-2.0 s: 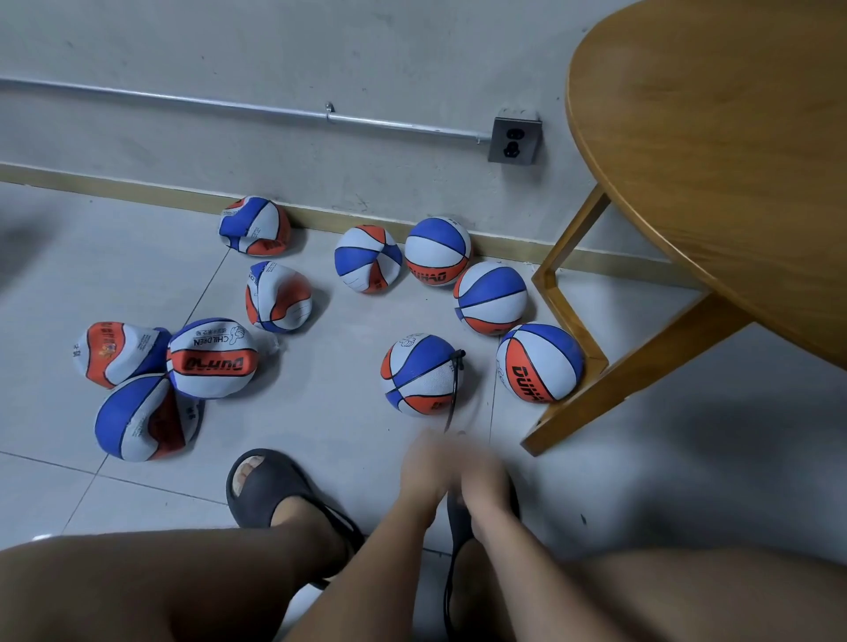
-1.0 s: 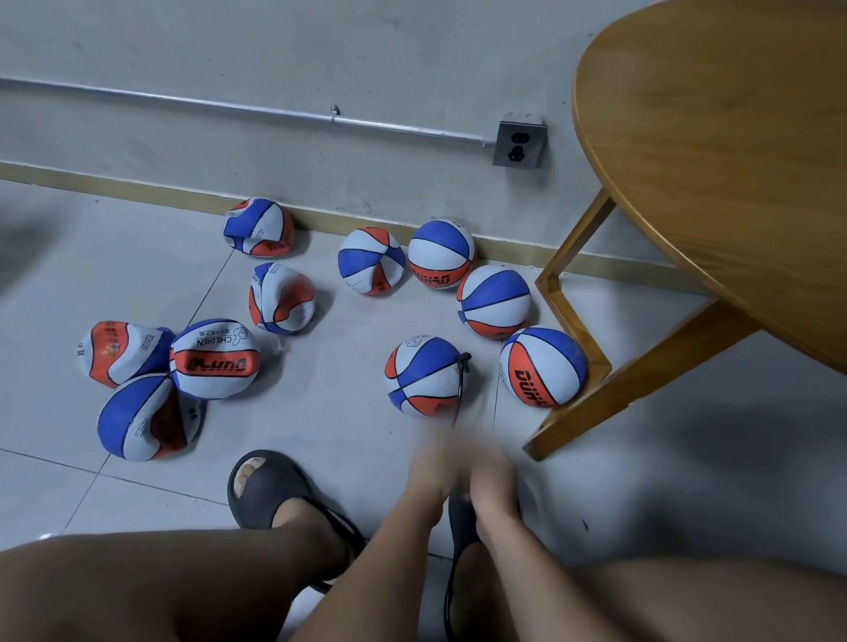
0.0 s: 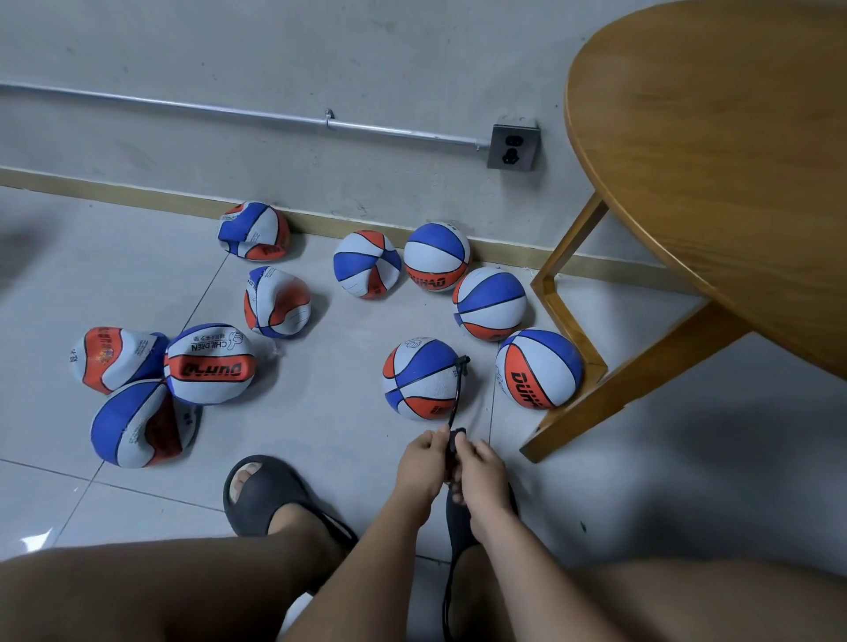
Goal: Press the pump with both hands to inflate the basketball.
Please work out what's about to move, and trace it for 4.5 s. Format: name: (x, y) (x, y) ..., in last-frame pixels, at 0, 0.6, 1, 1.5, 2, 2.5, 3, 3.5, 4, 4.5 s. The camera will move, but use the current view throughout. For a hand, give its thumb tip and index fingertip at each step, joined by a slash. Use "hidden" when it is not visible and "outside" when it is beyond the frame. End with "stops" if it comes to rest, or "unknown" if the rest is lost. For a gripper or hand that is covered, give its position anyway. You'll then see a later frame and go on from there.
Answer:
black hand air pump with hose: (453, 458) (452, 434) (453, 454) (449, 437) (453, 451) (453, 454) (453, 443) (450, 472) (453, 447) (454, 470)
left hand: (445, 430)/(448, 457) (451, 384)/(450, 409) (448, 424)/(448, 454) (446, 391)/(438, 423) (449, 420)/(447, 449) (447, 423)/(443, 450) (452, 404)/(448, 431) (444, 448)/(441, 477) (450, 396)/(447, 432) (447, 445)/(443, 476)
right hand: (460, 438)/(456, 464) (463, 394)/(455, 416) (462, 435)/(458, 462) (456, 402)/(450, 426) (461, 432)/(451, 464) (458, 432)/(451, 452) (458, 412)/(448, 440) (457, 460)/(446, 489) (461, 404)/(448, 427) (461, 454)/(453, 482)

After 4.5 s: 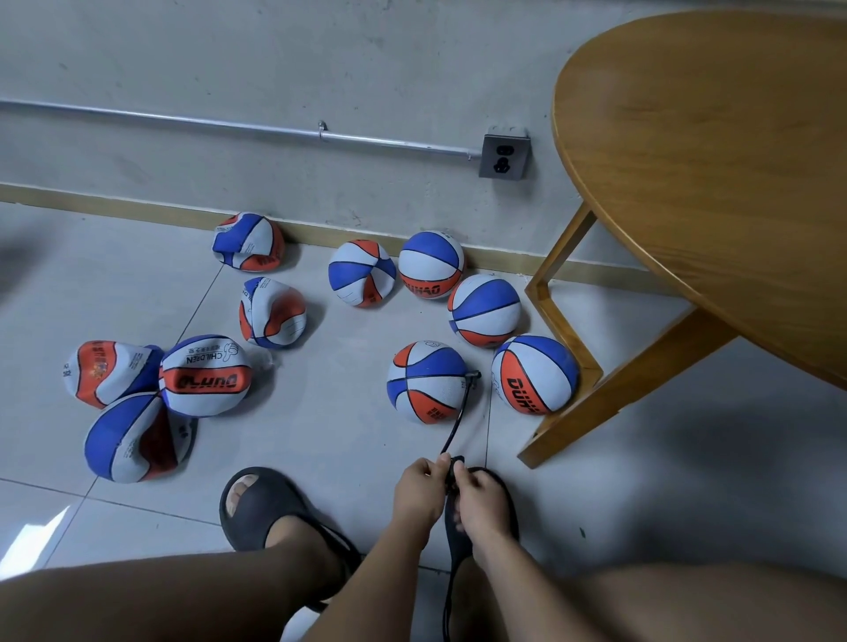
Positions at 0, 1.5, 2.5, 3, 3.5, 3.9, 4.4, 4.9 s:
black hand air pump with hose: (451, 478) (462, 464) (456, 471) (462, 450) (455, 476) (450, 456) (446, 464) (451, 445)
left hand: (445, 453)/(441, 484) (457, 417)/(453, 451) (449, 442)/(445, 474) (460, 409)/(461, 439) (450, 451)/(446, 480) (446, 396)/(443, 430) (442, 437)/(437, 463) (452, 415)/(442, 421)
right hand: (459, 461)/(451, 490) (472, 420)/(466, 445) (462, 447)/(451, 473) (472, 416)/(461, 441) (463, 457)/(447, 480) (462, 398)/(452, 424) (453, 439)/(454, 457) (457, 408)/(463, 421)

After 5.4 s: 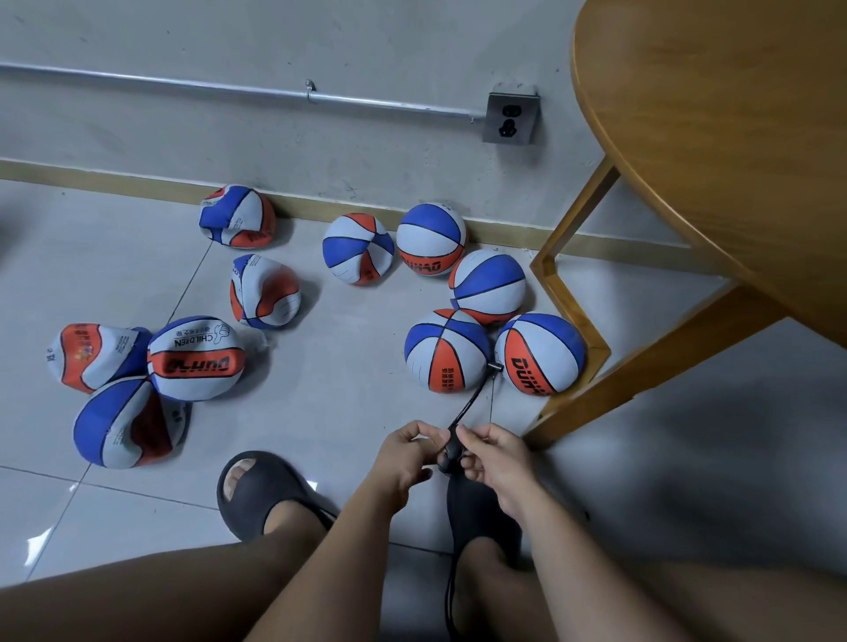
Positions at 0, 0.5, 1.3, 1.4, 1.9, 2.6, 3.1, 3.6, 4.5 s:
black hand air pump with hose: (451, 449) (452, 434) (454, 437) (454, 426) (455, 442) (454, 423) (454, 442) (454, 430) (461, 451)
left hand: (449, 439)/(443, 443) (456, 404)/(450, 409) (456, 407)/(448, 414) (457, 389)/(447, 396) (452, 419)/(449, 427) (452, 383)/(440, 393) (452, 420)/(441, 435) (454, 395)/(441, 407) (461, 430)/(448, 446)
right hand: (455, 432)/(461, 444) (461, 394)/(473, 413) (461, 401)/(475, 418) (463, 384)/(475, 398) (460, 415)/(467, 433) (460, 374)/(470, 400) (458, 413)/(467, 440) (461, 385)/(473, 415) (467, 426)/(474, 452)

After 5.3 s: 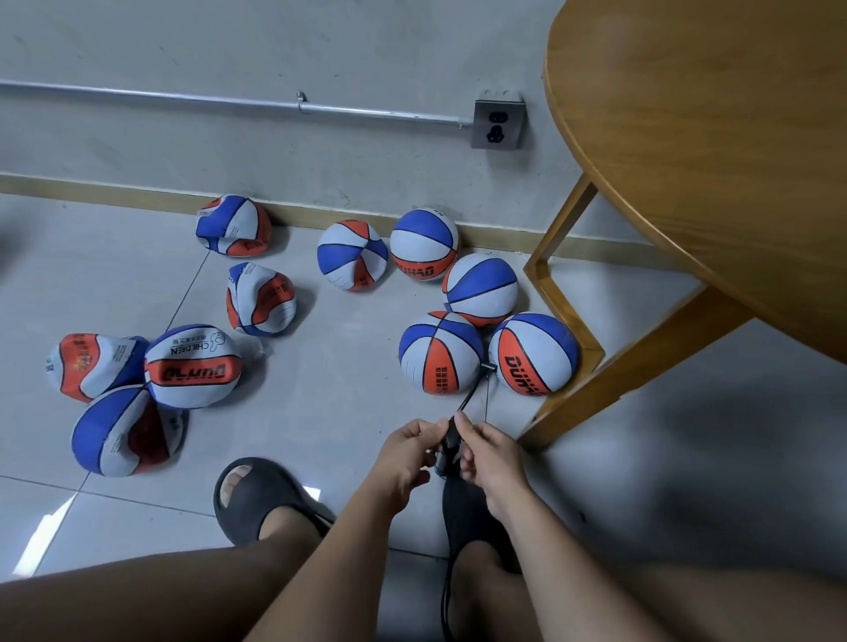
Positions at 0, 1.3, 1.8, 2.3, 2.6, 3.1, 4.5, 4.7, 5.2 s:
black hand air pump with hose: (449, 445) (446, 456) (447, 435) (445, 437) (447, 454) (446, 433) (440, 426) (440, 428) (443, 450)
left hand: (449, 422)/(436, 441) (445, 442)/(434, 459) (448, 402)/(435, 419) (444, 405)/(432, 426) (446, 435)/(433, 456) (446, 397)/(431, 416) (436, 380)/(425, 404) (440, 382)/(426, 410) (438, 426)/(429, 456)
right hand: (455, 416)/(463, 447) (449, 434)/(457, 465) (456, 395)/(459, 423) (452, 402)/(459, 434) (451, 436)/(456, 465) (455, 392)/(456, 421) (451, 375)/(450, 411) (452, 377)/(453, 419) (451, 424)/(454, 467)

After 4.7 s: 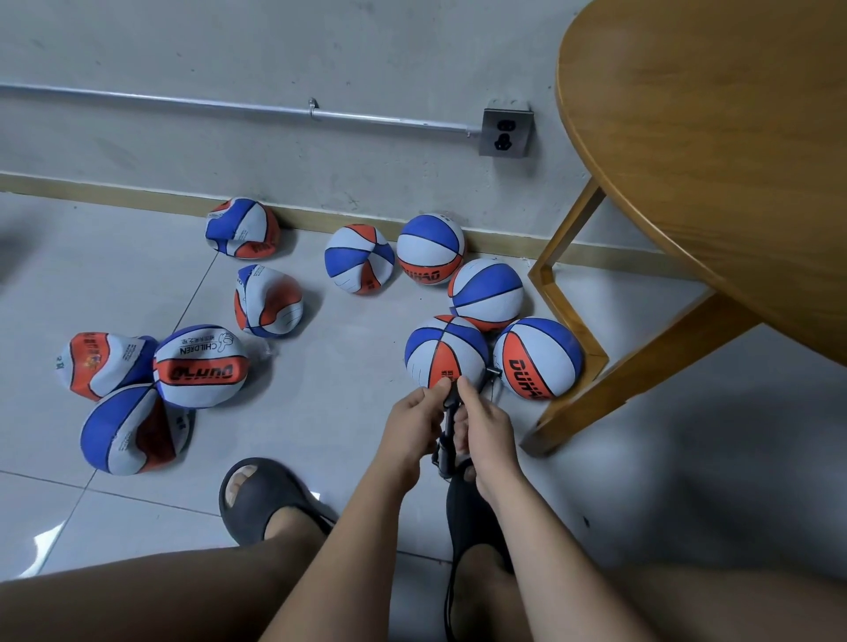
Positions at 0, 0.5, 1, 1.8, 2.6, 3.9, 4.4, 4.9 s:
black hand air pump with hose: (447, 430) (449, 452) (450, 449) (450, 453) (450, 428) (448, 433) (449, 461) (451, 426)
left hand: (448, 385)/(433, 412) (444, 428)/(435, 458) (453, 418)/(441, 443) (447, 429)/(434, 457) (448, 385)/(434, 410) (450, 386)/(440, 413) (448, 439)/(437, 468) (445, 375)/(432, 404)
right hand: (460, 380)/(460, 421) (457, 426)/(460, 469) (460, 412)/(454, 447) (459, 425)/(456, 464) (460, 382)/(462, 423) (455, 383)/(457, 422) (454, 438)/(456, 473) (461, 372)/(453, 400)

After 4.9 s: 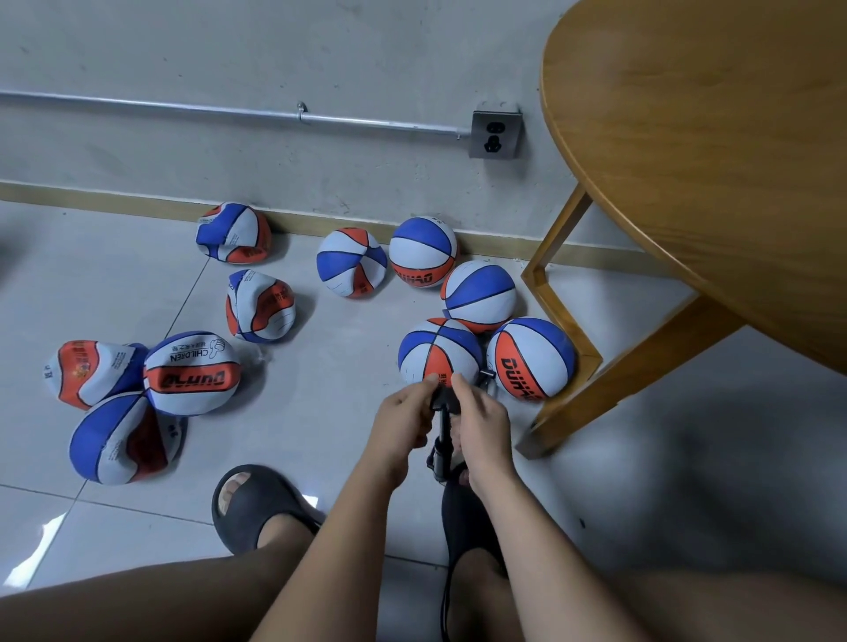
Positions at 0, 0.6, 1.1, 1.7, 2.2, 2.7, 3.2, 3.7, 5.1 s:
black hand air pump with hose: (443, 430) (443, 449) (444, 453) (442, 437) (442, 465) (441, 430) (446, 450) stops
left hand: (437, 379)/(424, 408) (440, 414)/(427, 446) (441, 421)/(433, 450) (439, 389)/(438, 425) (436, 443)/(429, 477) (438, 384)/(428, 410) (442, 423)/(433, 457) (442, 419)/(434, 449) (442, 392)/(425, 389)
right hand: (453, 376)/(446, 403) (454, 416)/(457, 460) (451, 420)/(451, 455) (450, 393)/(458, 438) (444, 448)/(450, 480) (453, 378)/(443, 410) (455, 423)/(449, 471) (449, 416)/(442, 447) (504, 406)/(492, 423)

